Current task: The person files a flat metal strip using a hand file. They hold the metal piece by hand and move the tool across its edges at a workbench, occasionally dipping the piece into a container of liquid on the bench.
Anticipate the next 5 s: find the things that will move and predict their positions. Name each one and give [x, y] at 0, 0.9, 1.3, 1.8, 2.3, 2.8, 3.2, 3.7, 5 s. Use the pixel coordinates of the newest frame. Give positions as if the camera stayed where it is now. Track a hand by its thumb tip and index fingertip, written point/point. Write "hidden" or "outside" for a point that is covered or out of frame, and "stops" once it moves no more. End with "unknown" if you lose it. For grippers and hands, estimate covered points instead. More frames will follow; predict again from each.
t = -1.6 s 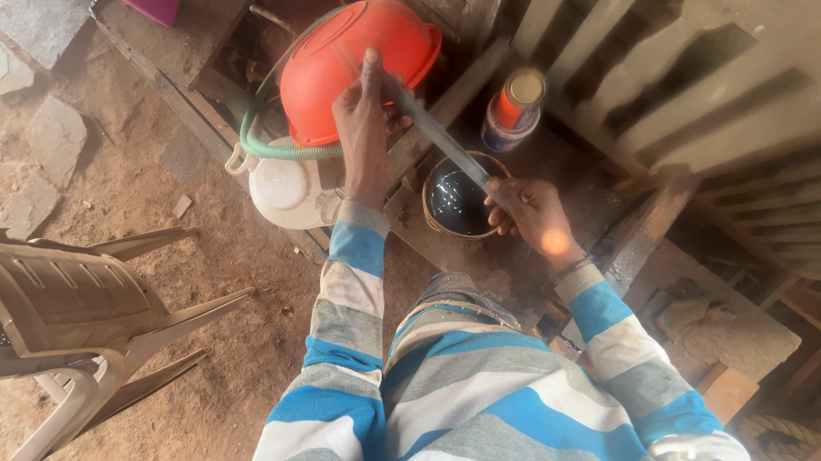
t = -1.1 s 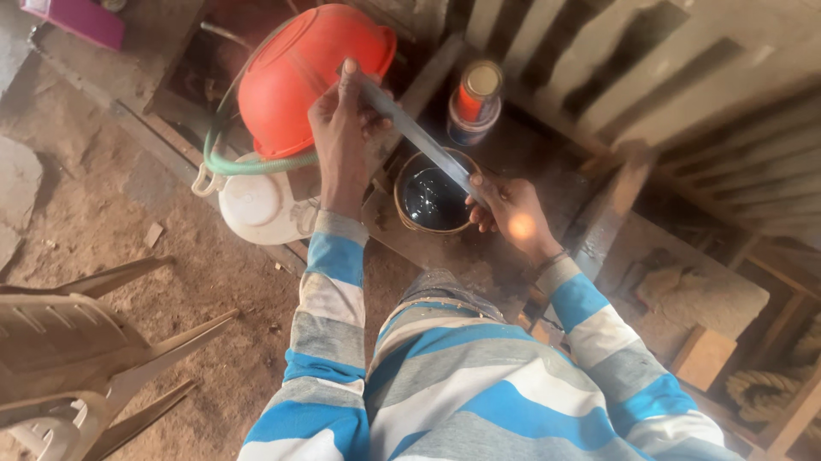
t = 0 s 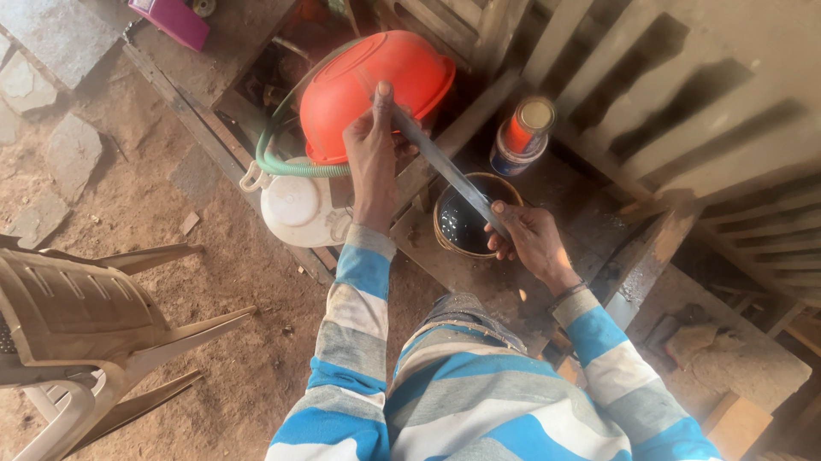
long flat metal blade: [445, 165] [484, 174] [500, 174] [498, 180] [497, 184] [495, 188] [507, 182] [643, 227] [676, 324]
gray-green sharpening stone: [622, 309] [622, 309] [622, 309] [622, 309] [622, 309] [622, 309] [622, 309] [622, 309] [539, 223]
left hand: [381, 88]/[406, 115] [448, 113]/[458, 114] [483, 135]/[489, 126] [467, 172]/[470, 160] [472, 182]/[473, 172] [485, 196]/[488, 191] [499, 189]/[504, 180] [665, 224]/[664, 210] [541, 228]/[530, 211]
right hand: [498, 205]/[489, 231] [528, 232]/[520, 240] [527, 221]/[529, 209] [475, 219]/[474, 221] [501, 193]/[492, 196] [506, 174]/[495, 184] [526, 167]/[511, 176] [620, 293]/[639, 263] [679, 342]/[659, 330]

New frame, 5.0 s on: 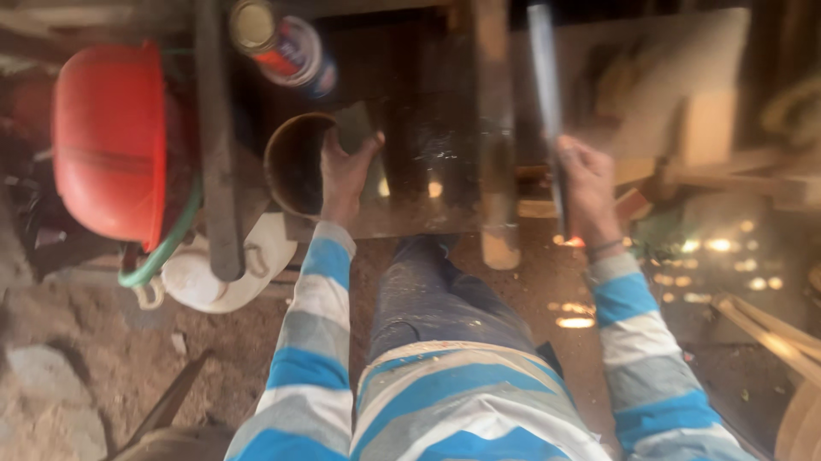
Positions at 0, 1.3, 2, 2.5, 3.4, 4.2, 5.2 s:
long flat metal blade: [552, 122] [584, 150] [607, 181] [587, 181] [563, 184] [594, 179] [580, 172]
gray-green sharpening stone: [359, 138] [373, 144] [503, 164] [505, 164] hidden [509, 185] [509, 185]
left hand: [371, 139]/[354, 127] [392, 147]/[355, 150] [520, 171]/[483, 163] [522, 171]/[477, 135] [533, 196]/[510, 142] [488, 161]/[476, 126] [519, 168]/[498, 124]
right hand: [563, 141]/[545, 139] [594, 167]/[575, 174] [613, 205]/[596, 198] [586, 203]/[587, 181] [571, 209]/[569, 185] [599, 207]/[596, 183] [578, 206]/[581, 180]

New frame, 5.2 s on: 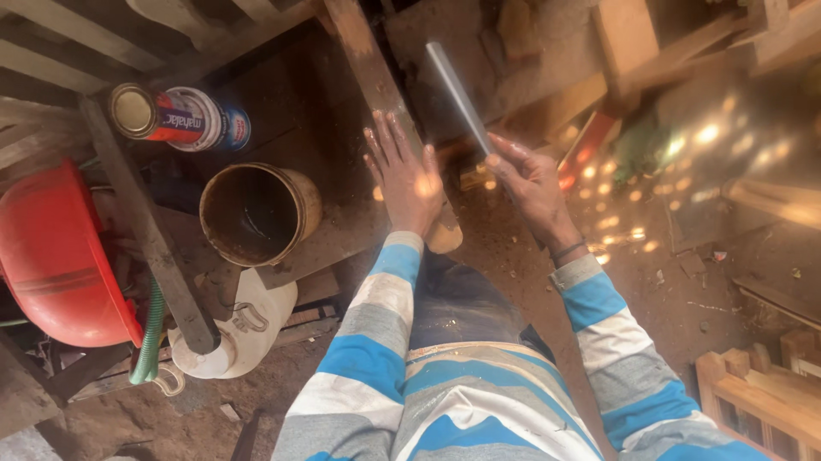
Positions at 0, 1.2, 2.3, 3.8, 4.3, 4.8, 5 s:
long flat metal blade: [480, 134] [443, 187] [435, 194] [403, 148] [448, 219] [468, 255] [434, 192]
left hand: [427, 150]/[388, 118] [391, 168]/[389, 136] [381, 165]/[391, 156] [338, 112]/[356, 103] [389, 179]/[404, 167] [401, 204]/[413, 195] [371, 154]/[385, 142]
right hand: [489, 168]/[487, 141] [474, 227]/[466, 189] [469, 234]/[461, 214] [435, 191]/[421, 172] [473, 256]/[461, 231] [490, 286]/[478, 251] [464, 237]/[449, 211]

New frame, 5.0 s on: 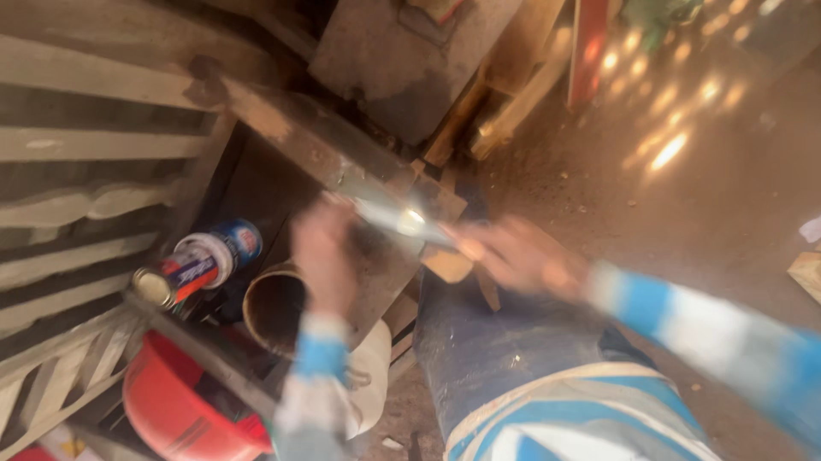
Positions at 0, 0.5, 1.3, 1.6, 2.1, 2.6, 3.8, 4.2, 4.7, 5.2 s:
long flat metal blade: [423, 228] [499, 286] [436, 244] [372, 201] [359, 197] [460, 261] [457, 261] [350, 199] [447, 255] [453, 257]
left hand: [345, 228]/[352, 209] [405, 270]/[412, 243] [354, 243]/[363, 220] [292, 207]/[306, 189] [279, 200]/[294, 182] [379, 254]/[385, 228] [374, 263]/[382, 236] [269, 202]/[285, 182] [369, 253]/[375, 229] [375, 253]/[378, 231]
right hand: [477, 257]/[450, 235] [524, 300]/[495, 271] [489, 265]/[466, 249] [419, 222]/[401, 206] [410, 217]/[388, 201] [504, 280]/[479, 257] [500, 281]/[480, 266] [388, 215]/[373, 201] [492, 277]/[473, 254] [504, 279]/[482, 257]

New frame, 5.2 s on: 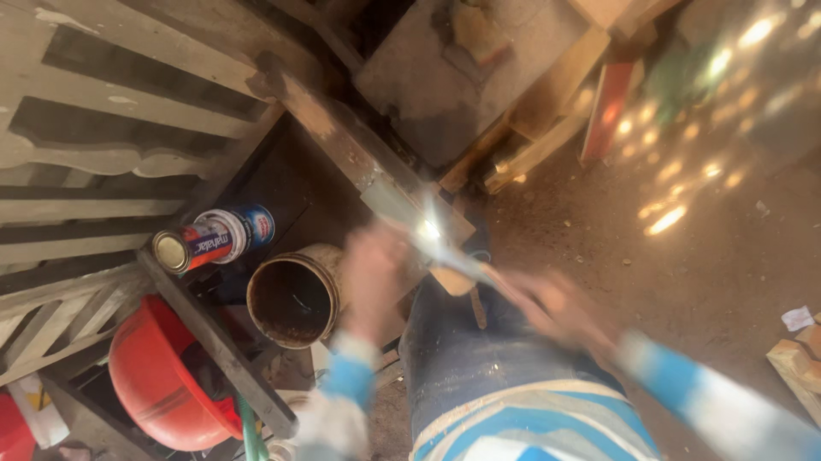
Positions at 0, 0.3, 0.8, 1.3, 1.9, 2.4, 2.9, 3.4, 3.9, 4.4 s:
long flat metal blade: [464, 264] [411, 218] [496, 286] [394, 203] [372, 183] [434, 234] [486, 281] [382, 192] [409, 210] [495, 288]
left hand: [395, 246]/[402, 226] [345, 212]/[349, 190] [418, 267]/[426, 244] [327, 187]/[338, 177] [302, 165]/[318, 157] [362, 226]/[374, 206] [403, 264]/[414, 247] [317, 173]/[328, 167] [330, 197]/[348, 182] [412, 269]/[417, 251]
right hand: [507, 294]/[489, 271] [453, 250]/[436, 228] [533, 312]/[516, 288] [432, 228]/[415, 207] [406, 206]/[391, 190] [473, 261]/[460, 251] [518, 305]/[498, 276] [417, 216]/[406, 206] [444, 237]/[433, 222] [526, 317]/[506, 291]

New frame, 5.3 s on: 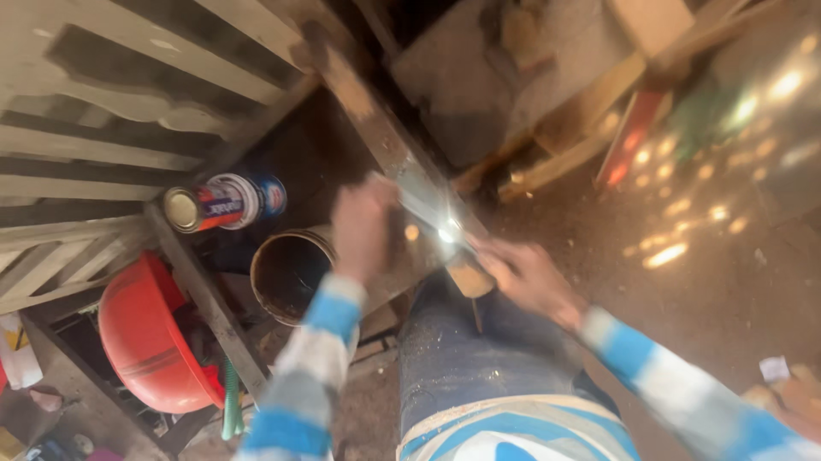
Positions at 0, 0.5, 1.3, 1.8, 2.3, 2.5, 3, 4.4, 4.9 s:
long flat metal blade: [446, 225] [428, 190] [446, 235] [468, 238] [461, 235] [460, 234] [454, 231] [427, 194] [501, 285]
left hand: [382, 217]/[394, 201] [410, 199]/[403, 187] [458, 253]/[469, 246] [407, 216]/[427, 191] [396, 196]/[403, 185] [398, 192]/[401, 185] [400, 191]/[404, 186] [361, 160]/[380, 153] [437, 234]/[450, 233]
right hand: [493, 268]/[476, 248] [470, 248]/[460, 213] [490, 272]/[495, 266] [493, 259]/[497, 255] [492, 260]/[497, 257] [491, 262]/[483, 239] [499, 270]/[464, 227] [470, 243]/[438, 204] [542, 338]/[512, 288]

